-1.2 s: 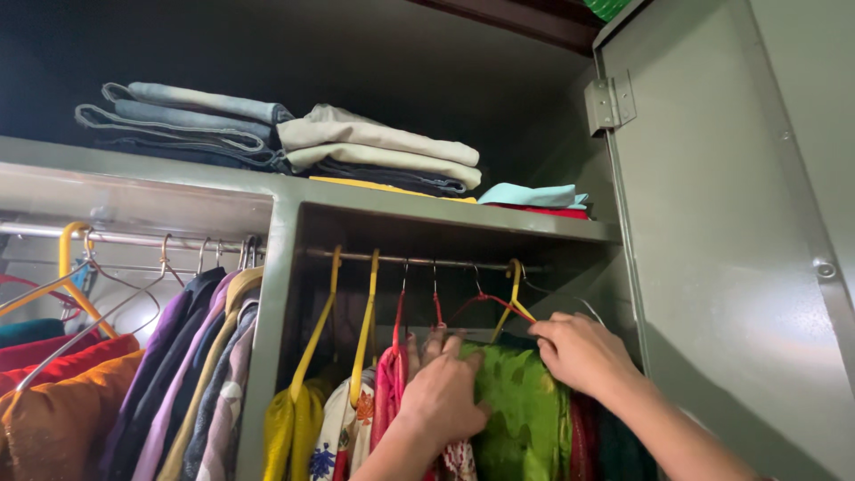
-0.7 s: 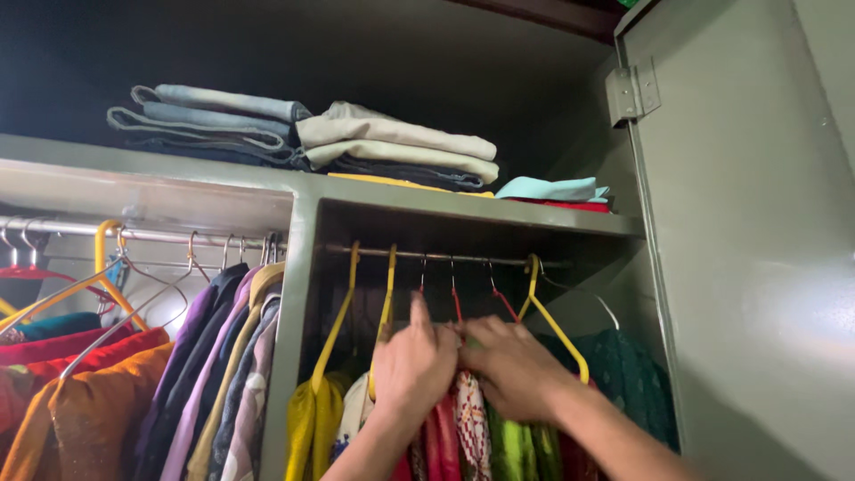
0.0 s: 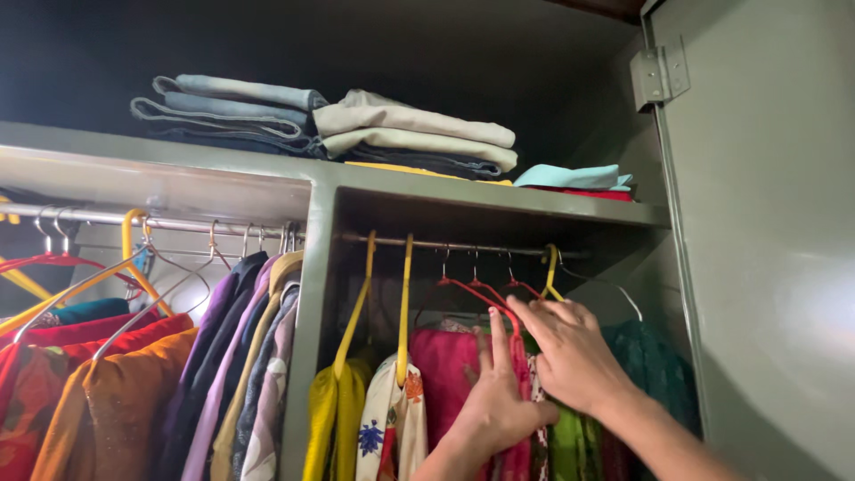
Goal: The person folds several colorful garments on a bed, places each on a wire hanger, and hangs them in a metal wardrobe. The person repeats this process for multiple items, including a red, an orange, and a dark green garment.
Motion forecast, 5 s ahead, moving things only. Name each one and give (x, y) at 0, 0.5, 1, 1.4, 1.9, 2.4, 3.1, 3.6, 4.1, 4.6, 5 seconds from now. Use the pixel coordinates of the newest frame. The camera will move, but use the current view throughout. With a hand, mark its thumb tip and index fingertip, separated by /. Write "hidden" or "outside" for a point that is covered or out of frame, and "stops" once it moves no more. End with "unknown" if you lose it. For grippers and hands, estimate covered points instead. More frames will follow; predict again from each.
light green garment on red hanger: (572, 438) (554, 433) stops
red and white patterned garment on red hanger: (537, 401) (531, 443) (517, 457) (521, 439) stops
pink garment on red hanger: (454, 387) (491, 430) (478, 455) (499, 459) (484, 477) (473, 435) stops
white floral garment on yellow hanger: (390, 425) (390, 425) (437, 435) (444, 437) (425, 464) (383, 480) outside stops
yellow garment on yellow hanger: (335, 421) (335, 421) (335, 421) (313, 452) (357, 460) (328, 473) outside stops
left hand: (548, 414)/(482, 310) (477, 359)/(466, 314) (408, 319)/(395, 305) (420, 349)/(385, 307) (438, 388)/(416, 340) (387, 419)/(371, 339) (325, 420)/(324, 342) (164, 441)/(187, 359) outside outside outside
right hand: (542, 350)/(517, 310) (507, 359)/(485, 323) (457, 387)/(429, 359) (483, 376)/(461, 367) (457, 379)/(444, 363) (393, 398)/(386, 330) (344, 414)/(355, 341) (212, 451)/(234, 360) outside outside outside

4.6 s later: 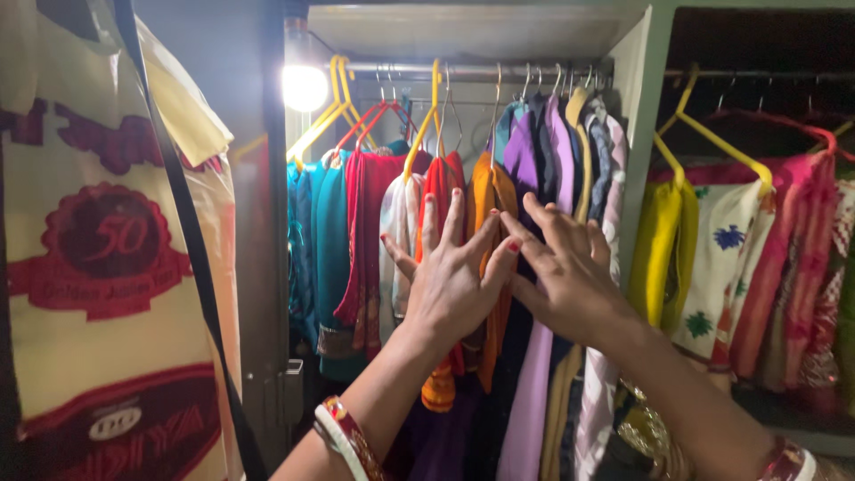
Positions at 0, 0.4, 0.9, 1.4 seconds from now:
left hand: (512, 248)/(494, 212) (601, 272)/(560, 223) outside/(728, 274) outside
right hand: (505, 281)/(509, 213) (577, 319)/(576, 240) (747, 421)/(744, 271) outside

